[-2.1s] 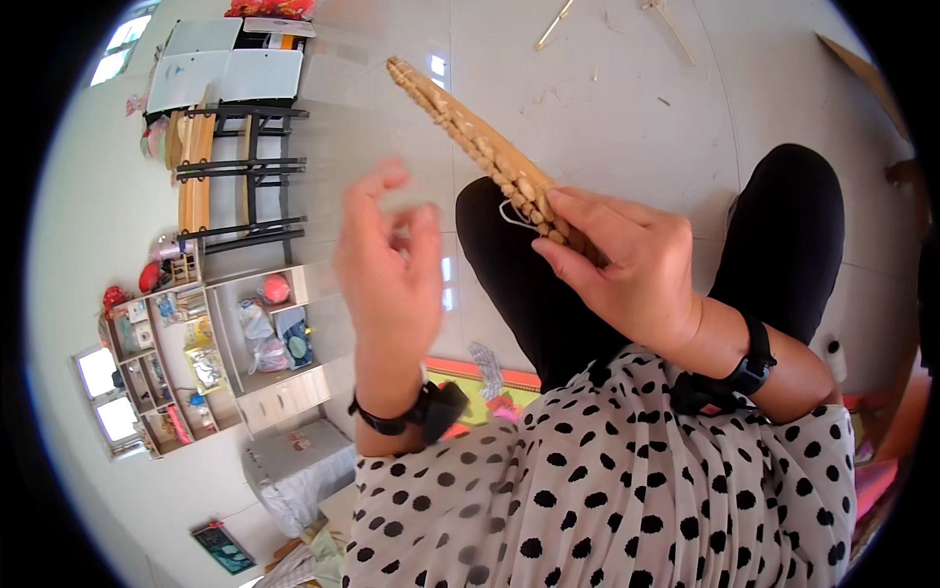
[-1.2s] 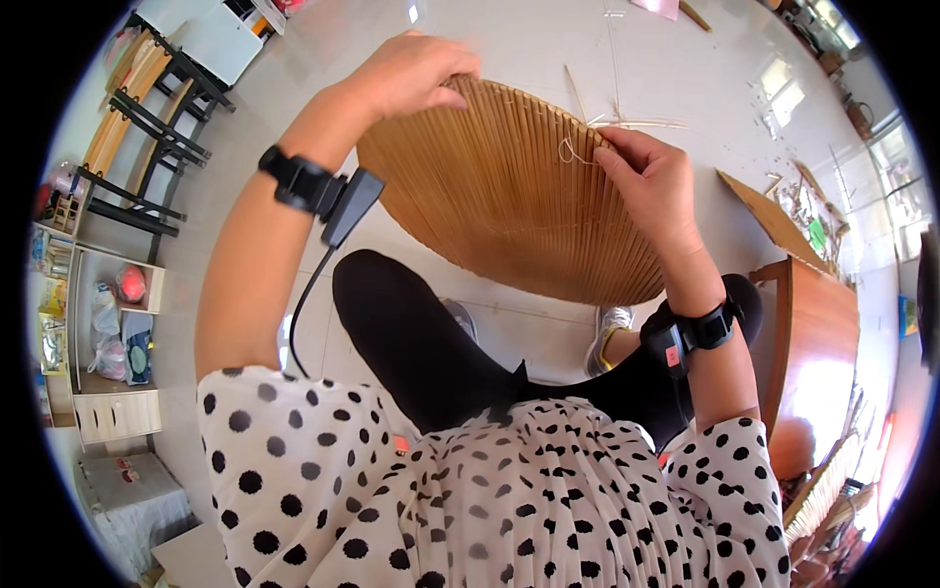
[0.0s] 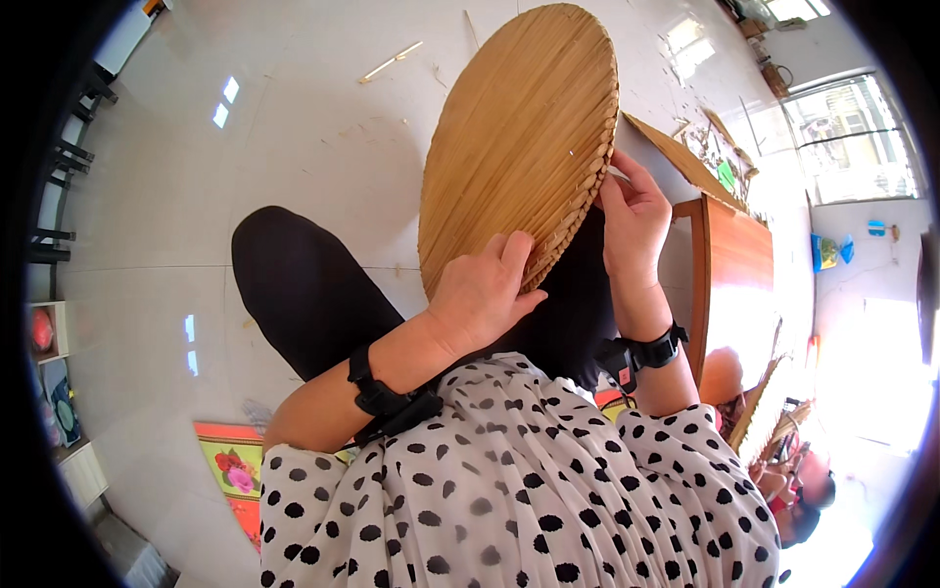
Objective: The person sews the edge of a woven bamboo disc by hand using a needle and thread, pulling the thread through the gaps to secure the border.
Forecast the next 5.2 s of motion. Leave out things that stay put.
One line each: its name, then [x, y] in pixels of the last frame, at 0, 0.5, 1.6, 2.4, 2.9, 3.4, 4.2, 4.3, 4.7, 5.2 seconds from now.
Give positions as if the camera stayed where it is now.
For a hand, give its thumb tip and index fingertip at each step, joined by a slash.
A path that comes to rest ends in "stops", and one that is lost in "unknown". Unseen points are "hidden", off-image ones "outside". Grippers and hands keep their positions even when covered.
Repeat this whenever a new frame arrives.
round woven bamboo disc: [517, 150] [518, 156] [511, 141] [466, 132] [456, 130] [454, 126] [465, 132] [468, 125] [490, 115] [522, 158]
sewing needle with white thread: [573, 151] hidden [543, 173] [496, 134] [462, 109] [470, 106] [494, 90] [497, 88] [510, 81] [575, 159]
left hand: [532, 297]/[520, 250] [543, 314]/[527, 272] [537, 305]/[518, 244] [366, 177]/[360, 136] [337, 131]/[335, 89] [343, 109]/[341, 74] [405, 155]/[402, 123] [444, 167]/[437, 123] [551, 235]/[525, 158] [554, 276]/[559, 224]
right hand: [604, 174]/[604, 151] [618, 192]/[601, 166] [560, 202]/[580, 154] [527, 98]/[533, 56] [506, 83]/[518, 57] [501, 79]/[505, 50] [521, 78]/[515, 47] [543, 54]/[544, 24] [536, 125]/[541, 147] [580, 186]/[597, 220]

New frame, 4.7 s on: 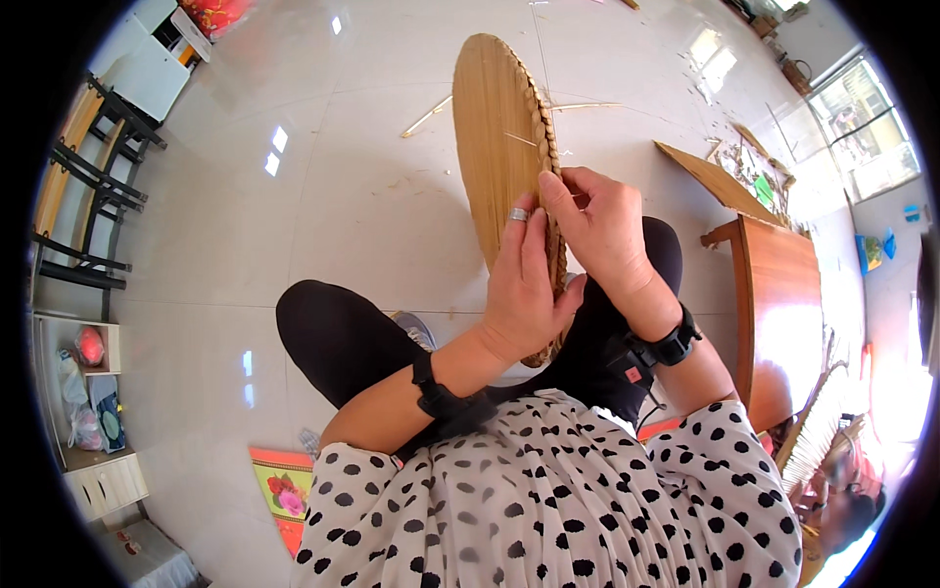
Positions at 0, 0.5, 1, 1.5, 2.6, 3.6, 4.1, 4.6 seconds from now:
round woven bamboo disc: [507, 173] [543, 208] [544, 202] [531, 199] [524, 203] [520, 222] [533, 211] [544, 211]
sewing needle with white thread: [520, 140] [590, 204] [571, 228] [559, 220] [529, 225] [430, 194] [491, 230] [488, 236]
left hand: [574, 276]/[541, 210] [579, 314]/[580, 266] [573, 234]/[571, 236] [549, 219]/[553, 225] [511, 220]/[519, 228] [400, 186]/[418, 196] [499, 233]/[505, 222] [494, 267]/[498, 264]
right hand: [546, 179]/[557, 197] [597, 228]/[616, 258] [587, 266]/[606, 284] [588, 200]/[550, 190] [565, 225]/[536, 211] [571, 223]/[536, 211] [581, 197]/[557, 178] [569, 204]/[555, 165]

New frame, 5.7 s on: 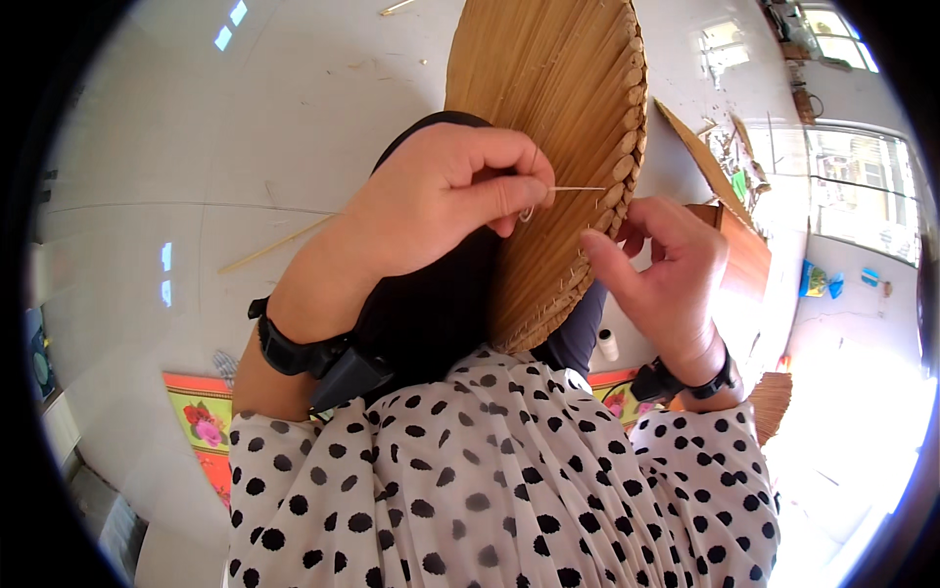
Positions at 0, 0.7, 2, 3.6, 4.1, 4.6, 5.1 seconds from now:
round woven bamboo disc: [558, 132] [566, 106] [565, 108] [572, 96] [590, 98] [579, 117] [571, 116]
sewing needle with white thread: [573, 188] [554, 110] [551, 139] [536, 70] [563, 95] [535, 93] [562, 93]
left hand: [533, 192]/[533, 204] [572, 121]/[591, 152] [567, 133]/[579, 154] [535, 103]/[576, 118] [570, 130]/[614, 132] [562, 142]/[576, 129] [550, 134]/[559, 105]
right hand: [585, 239]/[622, 234] [590, 215]/[631, 244] [586, 214]/[613, 197] [592, 211]/[624, 175] [602, 186]/[624, 181] [600, 215]/[624, 201] [569, 183]/[600, 148]

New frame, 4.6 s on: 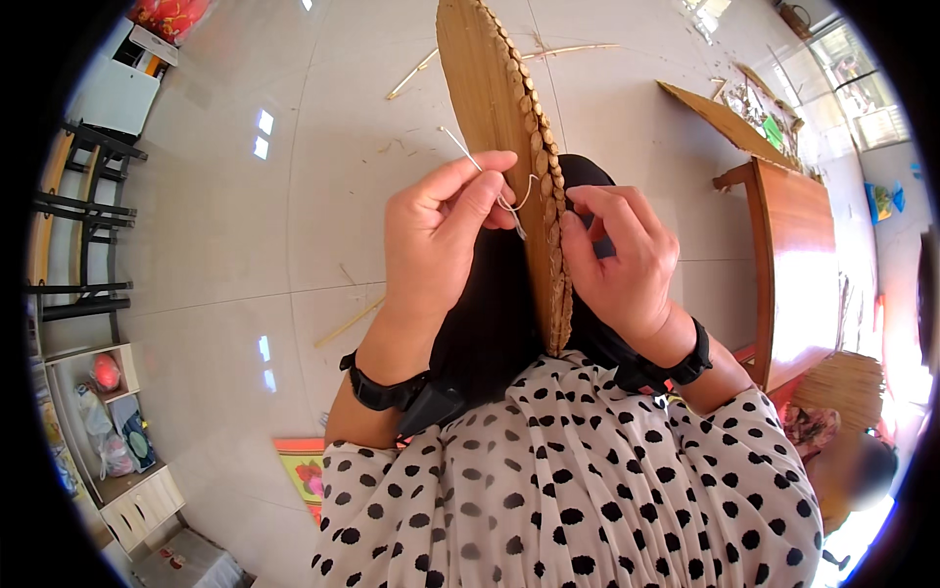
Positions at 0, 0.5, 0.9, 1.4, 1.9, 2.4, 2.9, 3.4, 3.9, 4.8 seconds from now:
round woven bamboo disc: [517, 147] [522, 146] [541, 146] [518, 151] [525, 150] [517, 147] [514, 148] [510, 142] [470, 141] [480, 134]
sewing needle with white thread: [463, 150] [494, 136] [554, 136] [566, 187] [560, 195] [557, 195] [553, 198] [537, 205] [465, 237] [447, 257]
left hand: [496, 177]/[511, 160] [499, 171]/[500, 145] [528, 179]/[537, 158] [528, 219]/[543, 201] [521, 222]/[537, 205] [515, 226]/[530, 203] [512, 231]/[530, 207] [487, 227]/[513, 211] [440, 251]/[449, 242] [429, 282]/[447, 241]
right hand: [566, 219]/[576, 199] [536, 202]/[551, 162] [580, 206]/[592, 168] [577, 236]/[590, 198] [575, 214]/[591, 175] [572, 215]/[584, 182] [569, 216]/[583, 181] [549, 231]/[563, 185] [500, 257]/[512, 200] [508, 263]/[515, 202]

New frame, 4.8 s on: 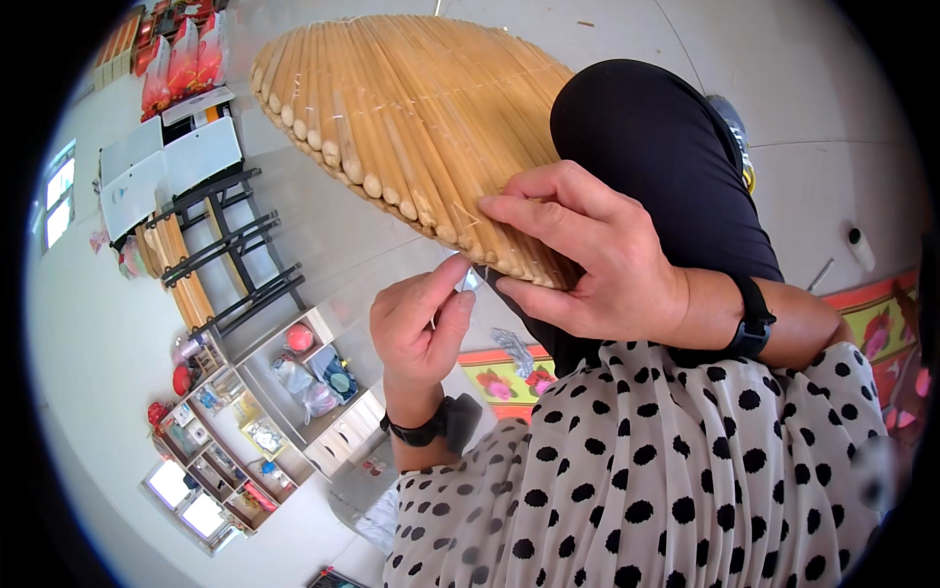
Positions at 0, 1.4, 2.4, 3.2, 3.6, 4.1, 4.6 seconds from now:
round woven bamboo disc: [433, 129] [477, 105] [476, 112] [425, 150] [421, 134] stops
sewing needle with white thread: [472, 265] [509, 188] [513, 197] [470, 249] stops
left hand: [464, 292]/[458, 257] [502, 247]/[505, 198] [489, 241]/[495, 208] [445, 281]/[455, 258] [439, 284]/[448, 262] [440, 269]/[446, 252] [448, 264]/[452, 248]
right hand: [524, 271]/[497, 210] [574, 196]/[562, 124] [575, 205]/[557, 138] [512, 273]/[483, 203] [510, 275]/[477, 218] stops

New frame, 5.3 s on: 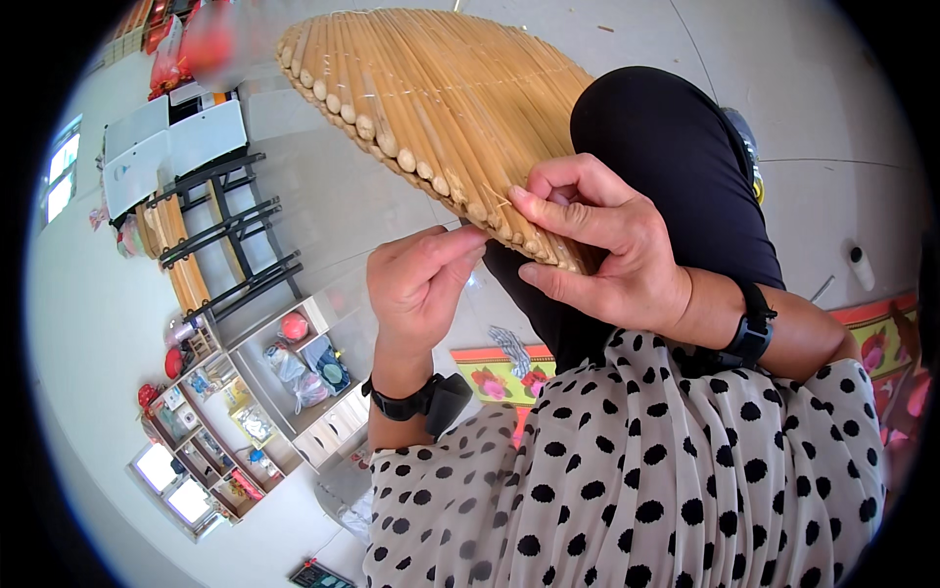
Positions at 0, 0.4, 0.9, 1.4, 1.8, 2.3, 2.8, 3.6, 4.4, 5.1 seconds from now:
round woven bamboo disc: [455, 118] [456, 107] [458, 109] [459, 106] [456, 116] [457, 114] [465, 113] [459, 116] [516, 67] [449, 101]
sewing needle with white thread: [485, 234] [484, 229] [492, 227] [503, 243] [505, 238] [510, 238] hidden hidden hidden hidden
left hand: [476, 243]/[481, 232] [457, 245]/[464, 234] [470, 241]/[475, 231] [486, 223]/[479, 225] [489, 229]/[479, 230] [486, 230]/[483, 233] [495, 226]/[482, 218] [500, 229]/[486, 222] [564, 161]/[497, 91] [397, 142]/[377, 105]
right hand: [535, 269]/[509, 201] [532, 261]/[514, 190] [537, 261]/[517, 191] [535, 254]/[515, 187] [535, 254]/[520, 193] [539, 231]/[521, 193] [544, 231]/[529, 194] [543, 234]/[527, 197] [521, 31]/[494, 2] [432, 21]/outside

